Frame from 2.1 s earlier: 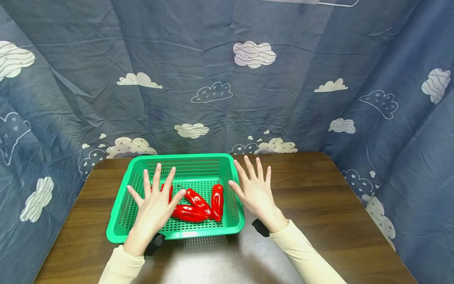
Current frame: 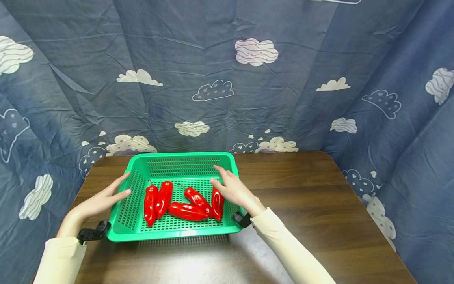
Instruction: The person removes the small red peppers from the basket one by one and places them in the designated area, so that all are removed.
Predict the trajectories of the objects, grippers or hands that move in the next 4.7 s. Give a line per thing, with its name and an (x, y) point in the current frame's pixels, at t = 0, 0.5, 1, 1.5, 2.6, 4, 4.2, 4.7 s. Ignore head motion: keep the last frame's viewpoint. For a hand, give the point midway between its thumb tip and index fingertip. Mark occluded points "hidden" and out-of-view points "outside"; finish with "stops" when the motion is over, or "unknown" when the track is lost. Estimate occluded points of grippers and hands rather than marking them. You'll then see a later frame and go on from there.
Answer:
small red pepper: (217, 203) (217, 203) (217, 203) (216, 202) (211, 199) (212, 188) (216, 186) (235, 182)
right hand: (219, 172) (217, 181) (216, 186) (214, 189) (212, 191) (214, 179) (219, 177) (239, 172)

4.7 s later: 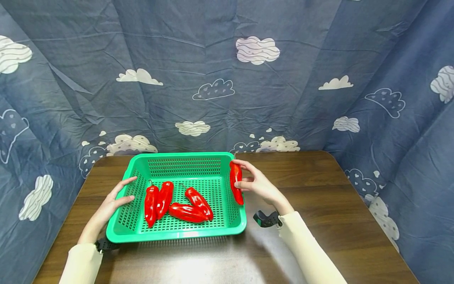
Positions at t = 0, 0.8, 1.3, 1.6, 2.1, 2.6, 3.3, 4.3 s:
small red pepper: (236, 183) (255, 187) (259, 191) (259, 193) (257, 195) (258, 194) (250, 196) (255, 194)
right hand: (240, 172) (260, 177) (265, 181) (265, 183) (262, 185) (262, 184) (259, 185) (264, 185)

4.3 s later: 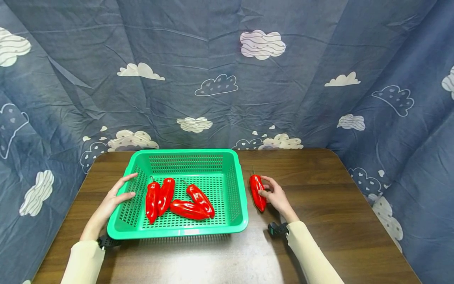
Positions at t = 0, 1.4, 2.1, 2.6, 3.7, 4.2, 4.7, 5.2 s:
right hand: (266, 183) (251, 165) (225, 168) (211, 174) (201, 181) (197, 190) (198, 194) (199, 188)

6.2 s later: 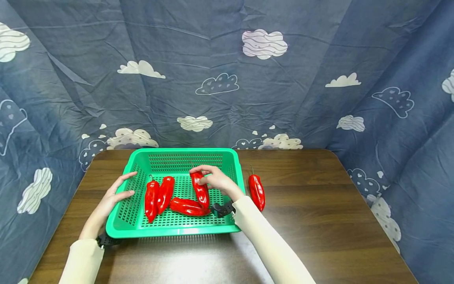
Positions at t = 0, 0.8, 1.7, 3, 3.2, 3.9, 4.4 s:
small red pepper: (201, 189) (214, 186) (240, 185) (271, 187) (273, 188) (275, 191) (273, 193)
right hand: (202, 177) (215, 172) (240, 169) (272, 173) (276, 174) (278, 178) (276, 181)

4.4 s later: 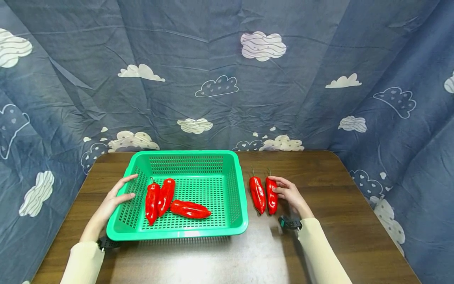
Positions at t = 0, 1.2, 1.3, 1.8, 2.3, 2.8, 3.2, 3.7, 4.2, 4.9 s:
right hand: (277, 182) (282, 178) (280, 177) (270, 172) (255, 170) (239, 169) (226, 170) (211, 173) (201, 178) (191, 189)

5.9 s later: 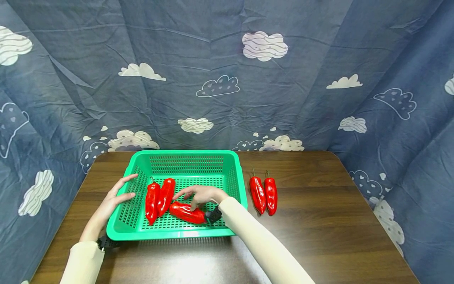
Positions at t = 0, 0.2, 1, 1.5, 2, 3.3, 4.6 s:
small red pepper: (188, 213) (189, 212) (189, 210) (190, 204) (188, 204) (196, 188) (233, 180)
right hand: (190, 204) (189, 206) (189, 203) (191, 197) (188, 196) (199, 179) (238, 169)

